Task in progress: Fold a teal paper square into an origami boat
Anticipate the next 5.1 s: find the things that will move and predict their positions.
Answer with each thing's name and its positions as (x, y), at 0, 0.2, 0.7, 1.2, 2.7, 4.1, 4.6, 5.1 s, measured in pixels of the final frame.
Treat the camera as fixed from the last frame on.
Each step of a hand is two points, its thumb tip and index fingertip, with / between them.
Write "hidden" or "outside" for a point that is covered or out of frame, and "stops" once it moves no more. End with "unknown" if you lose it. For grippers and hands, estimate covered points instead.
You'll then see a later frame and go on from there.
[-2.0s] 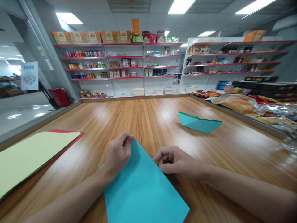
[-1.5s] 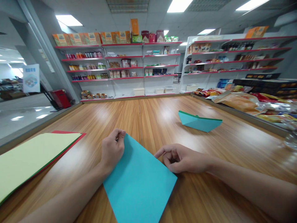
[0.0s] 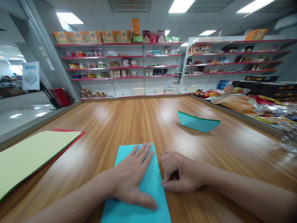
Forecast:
teal folded paper sheet: (136, 180) (139, 184) (139, 184) (139, 183) (140, 186) (134, 187) stops
left hand: (156, 213)/(155, 153) outside/(162, 158) outside/(162, 157) outside/(163, 158) outside/(166, 161) (151, 154)/(151, 157) (153, 158)/(153, 163) (153, 159)/(153, 163)
right hand: (164, 188)/(170, 190) (164, 174)/(169, 178) (161, 154)/(165, 158) (160, 151)/(162, 155) (164, 147)/(160, 148) (159, 158)/(159, 162) (158, 161)/(159, 167) (158, 162)/(160, 167)

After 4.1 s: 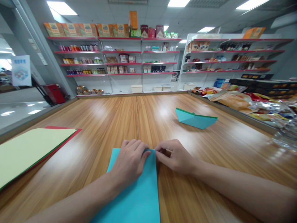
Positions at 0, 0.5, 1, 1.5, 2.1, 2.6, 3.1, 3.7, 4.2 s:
left hand: (149, 151)/(148, 154) (151, 155)/(150, 159) (151, 156)/(151, 160) (151, 156)/(150, 160) (150, 155)/(152, 160) (149, 152)/(147, 159) (151, 156)/(151, 159) (151, 157)/(149, 164) (152, 157)/(150, 165)
right hand: (156, 154)/(156, 159) (156, 158)/(157, 164) (156, 158)/(157, 164) (156, 159)/(158, 164) (157, 158)/(159, 165) (156, 157)/(157, 163) (156, 159)/(158, 165) (155, 161)/(157, 167) (155, 163)/(158, 168)

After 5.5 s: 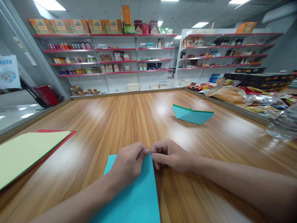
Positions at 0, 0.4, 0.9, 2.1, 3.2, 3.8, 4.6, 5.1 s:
teal folded paper sheet: (130, 187) (131, 188) (133, 187) (134, 188) (131, 178) (131, 175) (130, 179) (129, 175)
left hand: (146, 150)/(144, 159) (143, 144)/(140, 155) (131, 134)/(132, 143) (135, 134)/(135, 140) (118, 128)/(119, 136) (114, 128)/(117, 134) stops
right hand: (151, 158)/(157, 163) (151, 158)/(155, 161) (151, 161)/(154, 163) (149, 152)/(151, 157) (152, 157)/(141, 151) (157, 163)/(141, 153) (160, 172)/(142, 165) (163, 171)/(143, 158)

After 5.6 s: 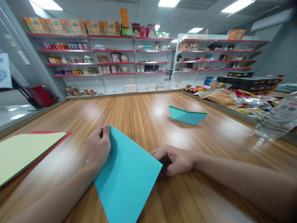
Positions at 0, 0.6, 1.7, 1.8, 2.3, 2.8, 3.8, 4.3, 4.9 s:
teal folded paper sheet: (123, 171) (128, 175) (129, 169) (129, 169) (137, 177) (137, 177) (136, 178) stops
left hand: (109, 126)/(111, 133) (149, 173)/(143, 153) (152, 189)/(150, 153) (153, 191)/(150, 154) outside/(163, 167) outside/(162, 169) outside/(158, 180) outside/(162, 166) unknown
right hand: (164, 179)/(151, 177) (159, 185)/(157, 187) (161, 188)/(160, 185) (162, 189)/(160, 186) (171, 221)/(172, 215) (167, 192)/(168, 190) (159, 158)/(162, 158) (160, 156)/(163, 157) (160, 150)/(163, 150)

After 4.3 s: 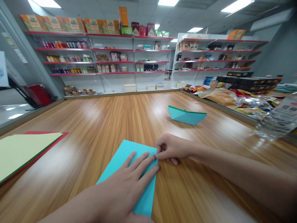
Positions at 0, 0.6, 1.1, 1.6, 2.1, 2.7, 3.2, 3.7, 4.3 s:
right hand: (158, 158)/(161, 158) (158, 151)/(162, 151) (156, 148)/(160, 149) (153, 160)/(155, 163) (154, 145)/(153, 149) (152, 145)/(154, 150) (154, 149)/(155, 154) (151, 142)/(158, 149) (152, 147)/(155, 151)

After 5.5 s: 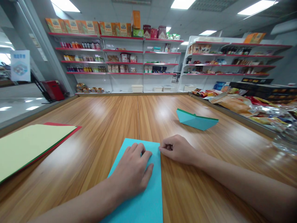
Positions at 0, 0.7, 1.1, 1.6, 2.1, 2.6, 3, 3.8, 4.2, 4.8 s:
teal folded paper sheet: (137, 176) (137, 177) (133, 172) (134, 170) (135, 171) (135, 171) (135, 172) (135, 172) (121, 163) (124, 169)
left hand: (153, 163)/(153, 158) (154, 160)/(151, 147) (146, 155)/(145, 148) (157, 172)/(152, 150) stops
right hand: (162, 148)/(163, 152) (162, 165)/(168, 172) (165, 172)/(166, 178) (163, 170)/(167, 174) (168, 197)/(174, 203) (173, 216)/(181, 222) (174, 217)/(183, 221) outside (159, 184)/(166, 191) (164, 198)/(166, 204)

